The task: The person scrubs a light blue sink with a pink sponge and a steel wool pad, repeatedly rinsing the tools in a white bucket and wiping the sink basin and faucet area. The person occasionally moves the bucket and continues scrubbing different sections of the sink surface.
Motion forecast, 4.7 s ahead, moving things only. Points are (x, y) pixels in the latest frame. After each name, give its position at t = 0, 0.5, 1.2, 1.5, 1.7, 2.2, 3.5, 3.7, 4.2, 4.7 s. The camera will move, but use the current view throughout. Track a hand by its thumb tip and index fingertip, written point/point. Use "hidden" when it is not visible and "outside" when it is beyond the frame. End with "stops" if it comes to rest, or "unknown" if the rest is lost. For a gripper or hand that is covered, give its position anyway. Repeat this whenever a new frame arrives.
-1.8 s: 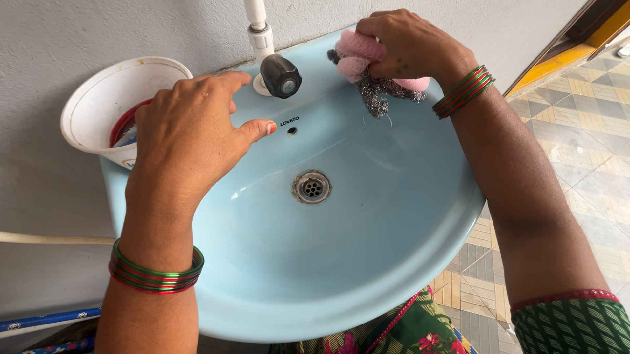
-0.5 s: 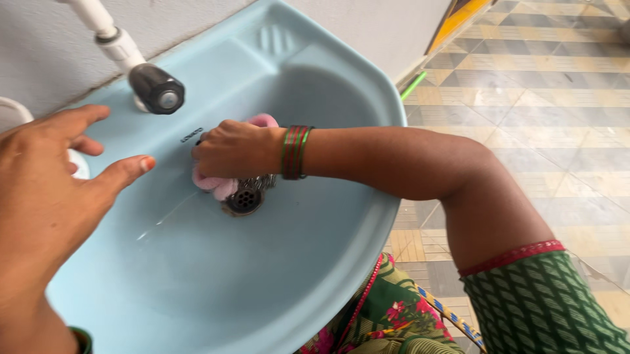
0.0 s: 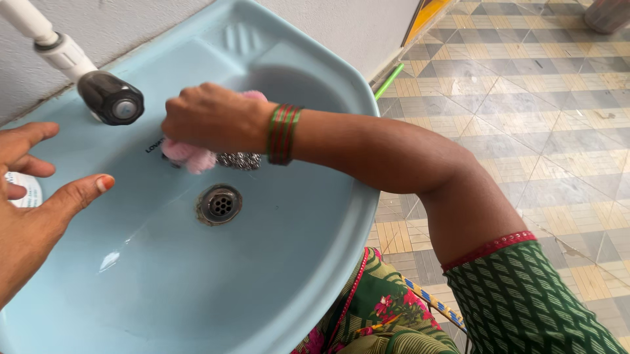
pink sponge with steel wool pad: (207, 143) (223, 158) (190, 134) (215, 165) (215, 73) (202, 47) (237, 74) (244, 66) (205, 81) (196, 97)
left hand: (111, 190)/(46, 140) (113, 192)/(51, 145) (107, 185)/(49, 132) (110, 180)/(57, 129) (114, 180)/(59, 130) (112, 178)/(61, 133) (120, 180)/(66, 135) (120, 181)/(67, 135) (120, 182)/(67, 136) (118, 181)/(60, 138)
right hand: (209, 148)/(215, 145) (215, 166)/(219, 162) (187, 137)/(188, 132) (206, 154)/(221, 152) (226, 69)/(219, 68) (217, 46)/(196, 35) (247, 67)/(231, 39) (249, 76)/(246, 33) (217, 91)/(200, 45) (209, 112)/(180, 64)

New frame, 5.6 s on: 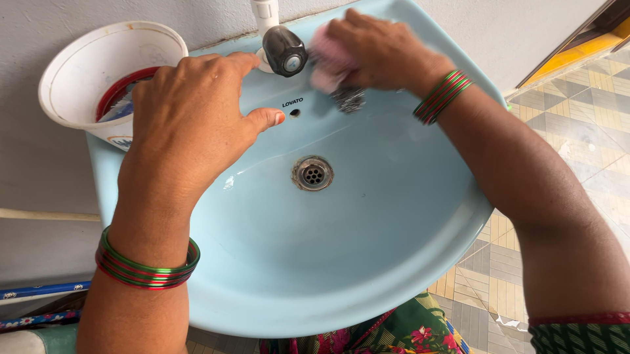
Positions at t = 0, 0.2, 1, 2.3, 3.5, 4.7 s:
pink sponge with steel wool pad: (337, 67) (381, 53) (318, 76) (363, 61) (229, 109) (290, 106)
white plastic bucket: (113, 84) (113, 84) (113, 84) (113, 84) (50, 6) (97, 53)
left hand: (280, 119)/(254, 70) (278, 120)/(253, 72) (279, 122)/(254, 71) (185, 81)/(134, 47) outside (144, 55)/(134, 52)
right hand: (345, 83)/(335, 36) (384, 66)/(387, 20) (330, 85)/(318, 45) (370, 64)/(351, 43) (255, 128)/(219, 87) (295, 117)/(274, 96)

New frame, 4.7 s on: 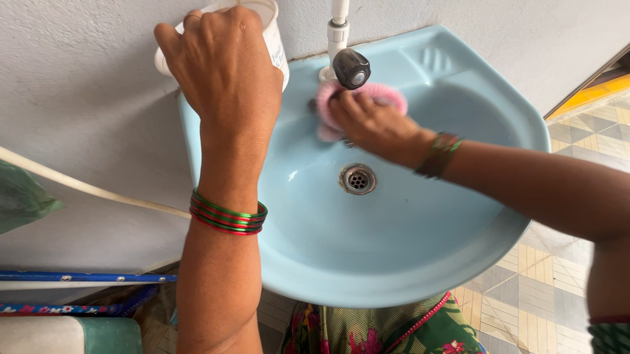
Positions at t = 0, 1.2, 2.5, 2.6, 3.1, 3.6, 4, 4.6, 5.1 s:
pink sponge with steel wool pad: (349, 108) (327, 131) (306, 233) (317, 234) (271, 207) (372, 227) (390, 190) (428, 121) (410, 130)
white plastic bucket: (224, 49) (233, 77) (278, 89) stops
left hand: (252, 54)/(250, 50) (268, 85)/(267, 79) unknown
right hand: (351, 118)/(337, 98) (325, 155)/(309, 144) (333, 249)/(309, 235) (343, 250)/(322, 237) (284, 227)/(276, 205) (372, 231)/(365, 219) (400, 194)/(381, 184) (419, 128)/(426, 118) (410, 137)/(412, 132)

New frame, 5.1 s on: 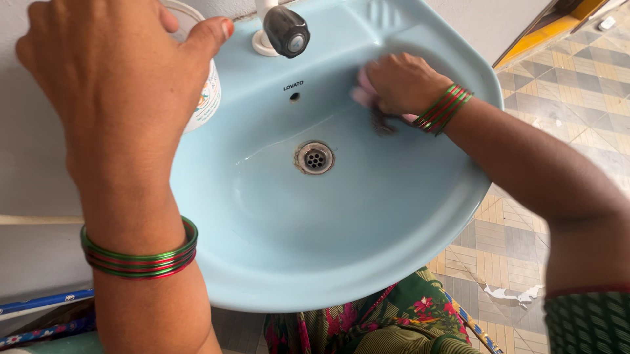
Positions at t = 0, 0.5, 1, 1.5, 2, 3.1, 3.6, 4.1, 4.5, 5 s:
pink sponge with steel wool pad: (372, 96) (344, 105) (371, 41) (325, 93) (368, 83) (355, 119) outside outside (353, 39) (353, 31)
left hand: (201, 38)/(160, 46) (198, 36)/(158, 43) (208, 27)/(154, 35) (209, 34)/(163, 8) (212, 33)/outside (221, 37)/outside (233, 39)/(193, 0) (254, 60)/(219, 21) (260, 68)/(225, 29) (266, 71)/(233, 30)
right hand: (373, 104)/(375, 98) (347, 112)/(344, 103) (369, 52)/(368, 23) (328, 107)/(303, 101) (378, 88)/(377, 71) (368, 108)/(347, 91) outside (385, 8)/outside (374, 39)/(352, 25) (364, 44)/(344, 27)

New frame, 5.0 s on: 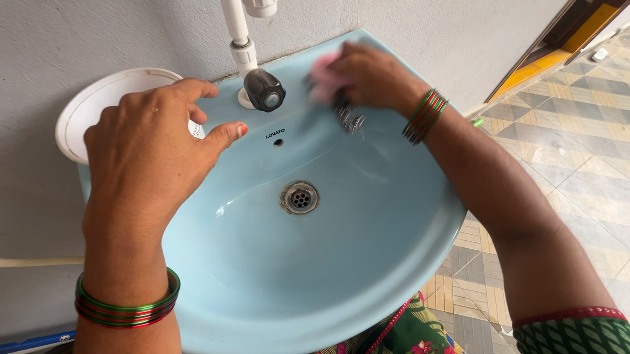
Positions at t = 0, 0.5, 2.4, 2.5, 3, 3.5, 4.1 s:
pink sponge with steel wool pad: (333, 85) (340, 73) (525, 135) (507, 141) hidden hidden (464, 277)
left hand: (242, 131)/(214, 98) (286, 177)/(279, 134) (328, 283)/(324, 257) (347, 279)/(342, 262) (303, 274)/(298, 269) (302, 268)/(302, 259) (318, 282)/(312, 277)
right hand: (343, 96)/(324, 82) (343, 86)/(331, 66) (555, 113)/(536, 107) (522, 132)/(501, 124) (344, 213)/(337, 209) (338, 219)/(333, 214) (474, 287)/(470, 257)

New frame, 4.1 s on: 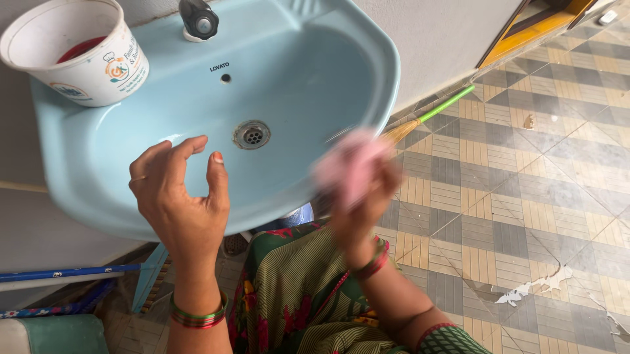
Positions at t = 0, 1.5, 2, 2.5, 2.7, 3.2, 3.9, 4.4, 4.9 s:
pink sponge with steel wool pad: (352, 167) (319, 157) (278, 218) (377, 35) (372, 47) (230, 244) (111, 248) (192, 257) (355, 167)
left hand: (214, 157)/(205, 149) (35, 236)/(76, 183) (54, 232)/(80, 185) (69, 223)/(94, 182) (68, 230)/(89, 185) outside outside (132, 338)/(128, 312) (146, 336)/(124, 323)
right hand: (361, 175)/(357, 149) (307, 183)/(317, 147) (277, 251)/(282, 209) (369, 52)/(373, 27) (364, 61)/(368, 34) (215, 271)/(209, 232) (116, 266)/(67, 239) (200, 274)/(170, 248) (335, 201)/(342, 156)

